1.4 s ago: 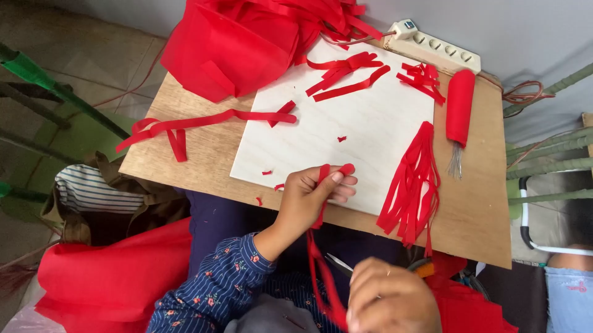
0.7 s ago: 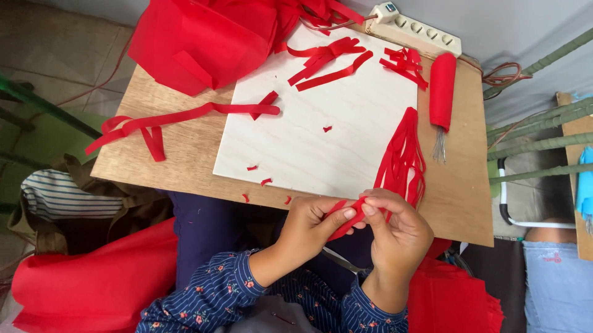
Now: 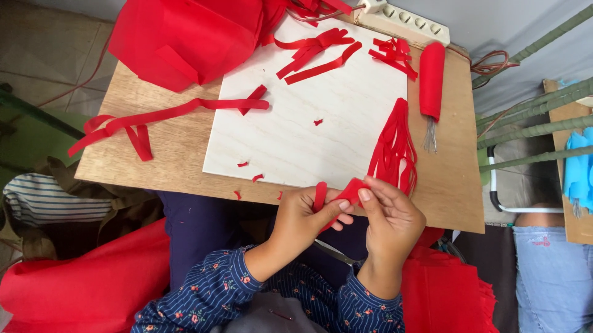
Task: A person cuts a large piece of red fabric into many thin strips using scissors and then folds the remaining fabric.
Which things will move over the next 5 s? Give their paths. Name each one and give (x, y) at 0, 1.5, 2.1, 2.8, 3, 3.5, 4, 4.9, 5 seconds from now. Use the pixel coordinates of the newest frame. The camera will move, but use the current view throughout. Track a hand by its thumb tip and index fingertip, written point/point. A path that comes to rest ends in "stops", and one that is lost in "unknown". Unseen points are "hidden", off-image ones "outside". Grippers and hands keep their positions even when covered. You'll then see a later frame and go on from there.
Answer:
small bunch of red fabric strips: (339, 202) (335, 203) (308, 251) (348, 260) (324, 263) (270, 197) (234, 190) (230, 193) (245, 194)
single red fabric strip: (293, 45) (293, 45) (293, 45) (293, 45) (293, 45) (293, 45) (293, 45) (286, 26) (301, 13)
left hand: (349, 205)/(351, 196) (347, 195)/(352, 190) (328, 190)/(346, 197) (294, 283)/(309, 268) (291, 254)/(300, 197) (280, 186)/(292, 203) (235, 183)/(250, 200) (228, 177)/(235, 191) (240, 173)/(244, 186)
right hand: (363, 190)/(372, 178) (355, 195)/(362, 191) (335, 246)/(335, 245) (416, 233)/(414, 243) (323, 261)/(327, 263) (272, 176)/(272, 166) (291, 95)/(303, 91) (284, 43)/(284, 29) (302, 30)/(304, 18)

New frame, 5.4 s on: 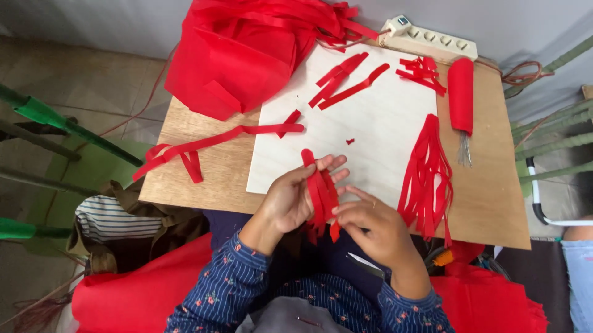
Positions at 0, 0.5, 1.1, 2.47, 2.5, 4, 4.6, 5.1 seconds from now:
small bunch of red fabric strips: (316, 192) (330, 201) (318, 206) (337, 214) (338, 214) (454, 246) (390, 211) (376, 205)
single red fabric strip: (333, 203) (344, 174) (359, 232) (360, 210) (360, 209) hidden hidden hidden
left hand: (316, 167)/(333, 161) (337, 190)/(354, 200) (329, 186)/(347, 186) (348, 201)/(356, 214) (350, 202)/(356, 216) (384, 231)/(391, 221) (395, 201)/(403, 221) (380, 206)/(389, 220)
right hand: (337, 223)/(336, 222) (374, 226)/(370, 217) (381, 219)/(384, 209) (356, 205)/(361, 202) (356, 205)/(360, 201) (484, 236)/(485, 230) (397, 191)/(409, 179) (385, 193)/(398, 180)

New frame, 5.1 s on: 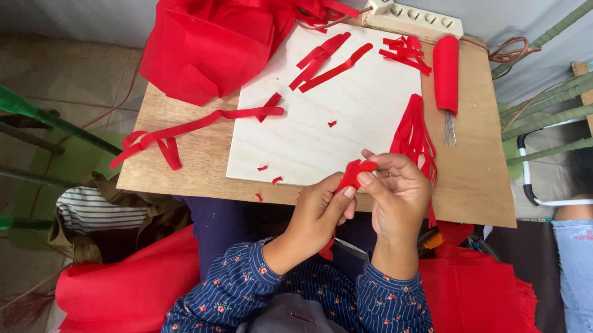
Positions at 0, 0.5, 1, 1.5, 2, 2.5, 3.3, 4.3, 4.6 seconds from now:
small bunch of red fabric strips: (348, 185) (344, 185) (313, 209) (340, 191) (339, 181) (327, 200) (335, 198) (308, 236) (322, 202)
left hand: (351, 185)/(361, 199) (333, 177)/(351, 198) (321, 161)/(338, 164) (339, 182)/(351, 180) (333, 182)/(344, 176) (322, 172)/(332, 171) (338, 178)/(339, 172) (320, 168)/(324, 156) (328, 179)/(336, 160)
right hand: (358, 173)/(372, 159) (359, 181)/(367, 172) (384, 292)/(384, 296) (358, 170)/(366, 161) (354, 170)/(362, 169) (366, 201)/(384, 167) (359, 172)/(368, 159) (326, 225)/(334, 217) (332, 187)/(336, 185)

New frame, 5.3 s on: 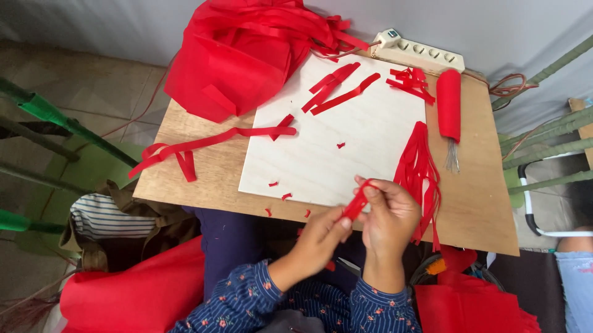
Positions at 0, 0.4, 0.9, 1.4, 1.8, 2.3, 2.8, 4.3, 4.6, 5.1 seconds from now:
small bunch of red fabric strips: (352, 211) (401, 268) (364, 245) (382, 244) (411, 281) (394, 256) (404, 224) (347, 198) stops
left hand: (349, 219)/(359, 227) (308, 270)/(326, 268) (377, 256)/(373, 266) (383, 249)/(388, 259) (351, 284)/(368, 292) (409, 271)/(419, 256) (414, 225)/(420, 241) (351, 166)/(356, 170) (351, 167)/(354, 173) (350, 170)/(353, 176)
right hand: (367, 187)/(373, 183) (424, 251)/(436, 254) (370, 242)/(372, 241) (390, 241)/(397, 236) (475, 279)/(493, 276) (399, 256)/(406, 253) (411, 219)/(420, 210) (437, 137)/(434, 129) (427, 135)/(433, 122) (429, 141)/(432, 130)

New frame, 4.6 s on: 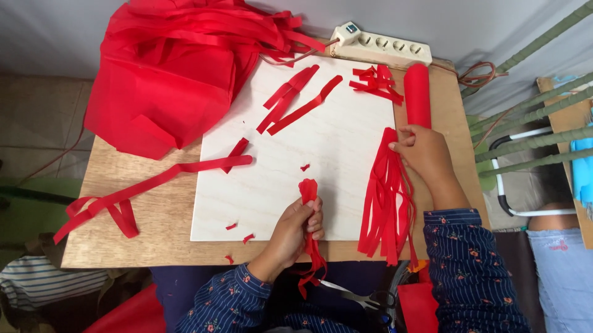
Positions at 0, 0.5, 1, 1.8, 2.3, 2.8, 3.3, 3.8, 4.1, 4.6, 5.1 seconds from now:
small bunch of red fabric strips: (311, 239) (311, 238) (311, 239) (311, 240) (313, 243) (359, 234) (434, 263) (400, 223) (394, 206) (399, 204) (399, 203)
left hand: (313, 200)/(317, 208) (314, 203)/(317, 211) (314, 205)/(318, 212) (315, 205)/(320, 214) (318, 207)/(325, 214) (362, 231)/(365, 245) (391, 301)/(394, 315) (390, 303)/(393, 314) (351, 278)/(361, 286) (394, 196)/(388, 163) (394, 200)/(386, 166)
right hand: (395, 146)/(401, 130) (399, 151)/(401, 138) (399, 151)/(401, 144) (393, 150)/(393, 141) (395, 142)/(405, 120) (364, 227)/(355, 215) (482, 223)/(480, 213) (407, 156)/(406, 152) (386, 149)/(384, 143) (386, 151)/(384, 141) (394, 149)/(393, 140)

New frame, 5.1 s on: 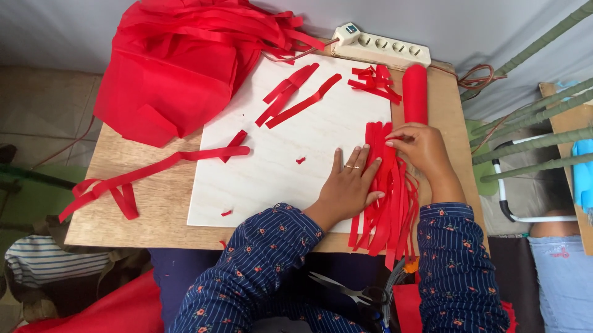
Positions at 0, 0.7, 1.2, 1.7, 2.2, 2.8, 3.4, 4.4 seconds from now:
large bundle of red fabric strips: (382, 191) (380, 185) (380, 186) (380, 187) (369, 186) (376, 185) (372, 194) (377, 199)
left hand: (386, 192)/(379, 160) (379, 182)/(376, 152) (354, 175)/(362, 153) (356, 177)/(367, 158) (349, 168)/(355, 142) (358, 179)/(363, 166) (357, 248)/(350, 221) (243, 246)/(243, 237)
right hand: (389, 144)/(388, 136) (408, 128)/(412, 113) (408, 153)/(402, 146) (390, 144)/(392, 148) (358, 157)/(390, 132) (377, 159)/(396, 130) (368, 158)/(411, 126) (262, 260)/(254, 240)

